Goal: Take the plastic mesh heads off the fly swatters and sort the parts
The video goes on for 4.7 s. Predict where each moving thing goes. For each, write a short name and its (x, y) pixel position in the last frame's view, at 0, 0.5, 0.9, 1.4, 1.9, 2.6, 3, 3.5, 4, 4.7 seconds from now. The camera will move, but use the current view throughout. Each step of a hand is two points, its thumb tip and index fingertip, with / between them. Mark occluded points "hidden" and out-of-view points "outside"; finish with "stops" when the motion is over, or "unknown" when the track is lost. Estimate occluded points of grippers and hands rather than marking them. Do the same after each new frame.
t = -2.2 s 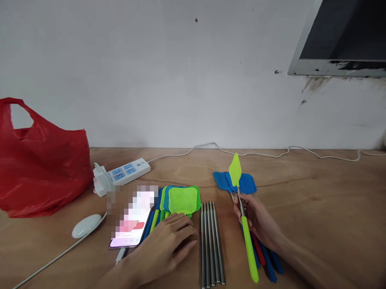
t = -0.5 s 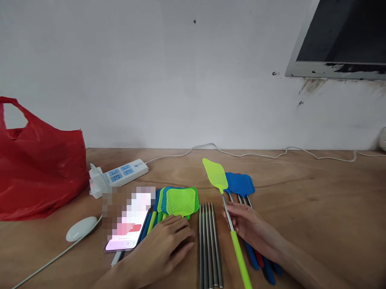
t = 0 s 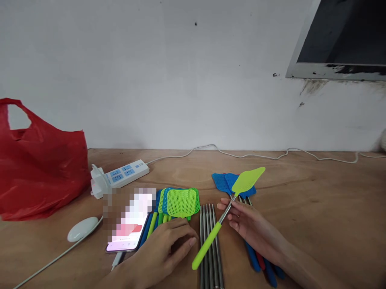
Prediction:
lime green mesh swatter head: (248, 180) (254, 189) (251, 184) (258, 188) (256, 194) (272, 178) (261, 178) (256, 179) (252, 179) (255, 182)
lime green handle grip: (206, 246) (193, 228) (192, 232) (193, 236) (193, 234) (187, 239) (182, 222) (171, 232) (169, 238) (168, 242)
telescopic metal rod: (226, 212) (221, 208) (219, 212) (219, 217) (218, 217) (231, 207) (227, 220) (227, 229) (228, 234) (221, 228)
left hand: (195, 239)/(196, 251) (198, 234)/(190, 246) (198, 234)/(195, 244) (199, 238)/(194, 251) (196, 240)/(196, 251) (195, 228)/(186, 252) (186, 226)/(186, 199) (181, 216)/(177, 211) (173, 218)/(173, 213) (182, 218)/(178, 226)
right hand: (231, 201)/(222, 200) (233, 201)/(227, 199) (231, 207)/(226, 200) (231, 209)/(230, 207) (228, 211)/(223, 212) (249, 192)/(246, 195) (244, 195)/(240, 201) (241, 198)/(239, 205) (238, 199)/(236, 207) (238, 197)/(230, 201)

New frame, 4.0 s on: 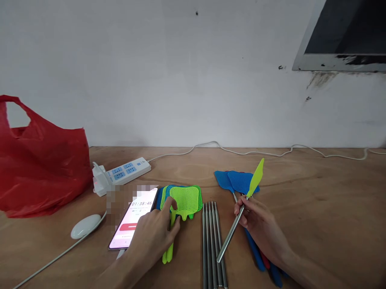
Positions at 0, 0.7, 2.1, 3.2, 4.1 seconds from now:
lime green mesh swatter head: (256, 177) (259, 180) (198, 221) (187, 208) (183, 197)
telescopic metal rod: (231, 233) (224, 226) (261, 261) (262, 244) (260, 244)
left hand: (175, 216)/(175, 211) (184, 216)/(180, 224) (188, 212)/(181, 227) (179, 200)/(176, 209) (176, 199)/(181, 195)
right hand: (242, 197)/(239, 205) (242, 195)/(233, 199) (224, 238)/(239, 261) (229, 204)/(225, 219) (234, 200)/(221, 205)

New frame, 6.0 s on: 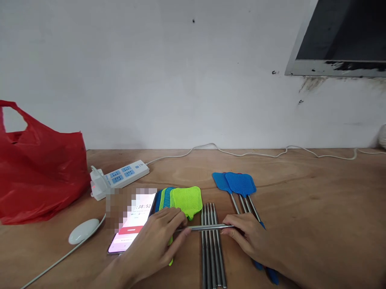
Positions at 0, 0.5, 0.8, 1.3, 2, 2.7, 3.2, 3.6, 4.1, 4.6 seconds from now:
telescopic metal rod: (208, 227) (208, 241) (211, 234) (208, 241) (205, 245) (204, 230) (207, 235) (210, 231) (219, 208) (235, 236)
left hand: (189, 229)/(188, 235) (198, 246)/(179, 267) (200, 239)/(185, 259) (198, 238)/(180, 260) (192, 236)/(173, 265) (178, 238)/(173, 244) (187, 240)/(179, 253) (195, 239)/(191, 251) (196, 241)/(199, 242) (197, 254)/(202, 259)
right hand: (221, 228)/(227, 240) (225, 236)/(234, 254) (231, 233)/(228, 240) (227, 228)/(232, 243) (241, 230)/(242, 245) (245, 226)/(247, 237) (237, 229)/(241, 246) (231, 224)/(236, 238) (239, 183)/(236, 193) (227, 197)/(224, 193)

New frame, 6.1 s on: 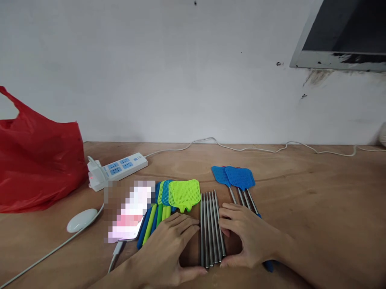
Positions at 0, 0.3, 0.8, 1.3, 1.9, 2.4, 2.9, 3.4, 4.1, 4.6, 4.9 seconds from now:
blue mesh swatter head: (220, 175) (220, 175) (220, 175) (220, 175) (220, 175) (218, 174) (213, 159) (248, 177) (262, 188) stops
blue handle grip: (247, 236) (247, 236) (247, 236) (247, 236) (247, 236) (249, 242) (260, 231) (210, 225) (193, 219) (195, 225) (193, 225)
telescopic metal rod: (233, 196) (233, 196) (233, 196) (233, 196) (233, 196) (232, 200) (232, 189) (230, 197) (222, 205) (222, 209) (219, 210)
left hand: (206, 277)/(204, 235) (205, 271)/(204, 234) (207, 266)/(202, 240) (207, 263)/(203, 239) (202, 261)/(202, 240) (200, 255)/(204, 240) (198, 246)/(202, 244) (196, 231)/(196, 241) (188, 227)/(191, 224) (190, 232)/(186, 246) (191, 230)/(187, 244)
right hand: (221, 268)/(231, 240) (222, 260)/(230, 240) (222, 261)/(229, 239) (221, 259)/(229, 239) (232, 198)/(236, 202) (235, 206)/(229, 202) (236, 191)/(231, 182) (234, 189)/(228, 193) (235, 195)/(230, 198) (235, 195)/(234, 198) (233, 197)/(231, 198)

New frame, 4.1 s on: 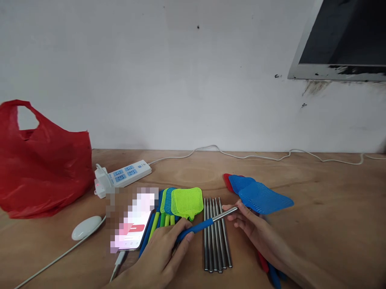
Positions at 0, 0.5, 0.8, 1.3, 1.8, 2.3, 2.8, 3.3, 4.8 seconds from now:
blue mesh swatter head: (265, 197) (263, 196) (262, 197) (265, 188) (244, 183) (230, 183) (189, 200) stops
blue handle grip: (196, 228) (198, 234) (196, 235) (195, 232) (191, 226) (191, 228) (193, 231) (211, 248) (196, 232)
telescopic metal rod: (225, 214) (225, 217) (222, 218) (224, 213) (216, 204) (217, 208) (221, 212) (232, 214) (227, 227)
left hand: (192, 237)/(195, 234) (193, 242)/(189, 257) (194, 240)/(190, 255) (191, 236)/(191, 247) (188, 232)/(190, 240) (187, 234)/(190, 239) (189, 236)/(190, 245) (192, 237)/(198, 231) (192, 235)/(194, 238)
right hand: (238, 204)/(233, 207) (238, 204)/(237, 208) (237, 206)/(234, 208) (245, 191)/(245, 202) (241, 196)/(240, 212) (241, 195)/(243, 201) (236, 202)/(226, 201) (239, 199)/(233, 207) (227, 225)/(222, 226)

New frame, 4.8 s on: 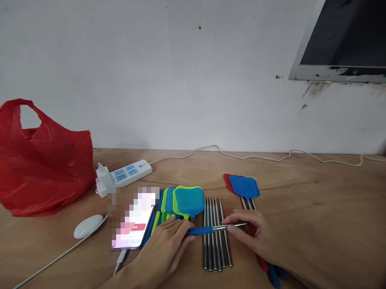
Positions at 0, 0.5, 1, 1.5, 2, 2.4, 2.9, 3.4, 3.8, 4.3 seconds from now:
blue handle grip: (197, 231) (204, 241) (192, 241) (176, 223) (167, 231) (171, 224) stops
telescopic metal rod: (227, 226) (223, 239) (222, 227) (221, 206) (218, 210) (215, 219) (210, 221) (210, 235) stops
left hand: (193, 234)/(195, 237) (201, 245)/(196, 256) (191, 235)/(180, 263) (178, 223)/(172, 231) (171, 226)/(158, 246) (184, 218)/(180, 214) (185, 229)/(184, 239) (192, 242)/(188, 251) (190, 244)/(181, 265) (182, 246)/(174, 263)
right hand: (228, 225)/(222, 226) (225, 240)/(230, 250) (246, 214)/(235, 218) (232, 212)/(228, 214) (229, 215)/(223, 212) (232, 223)/(225, 222) (229, 223)/(228, 225) (225, 229)/(233, 244) (236, 229)/(241, 247) (236, 229)/(248, 247)

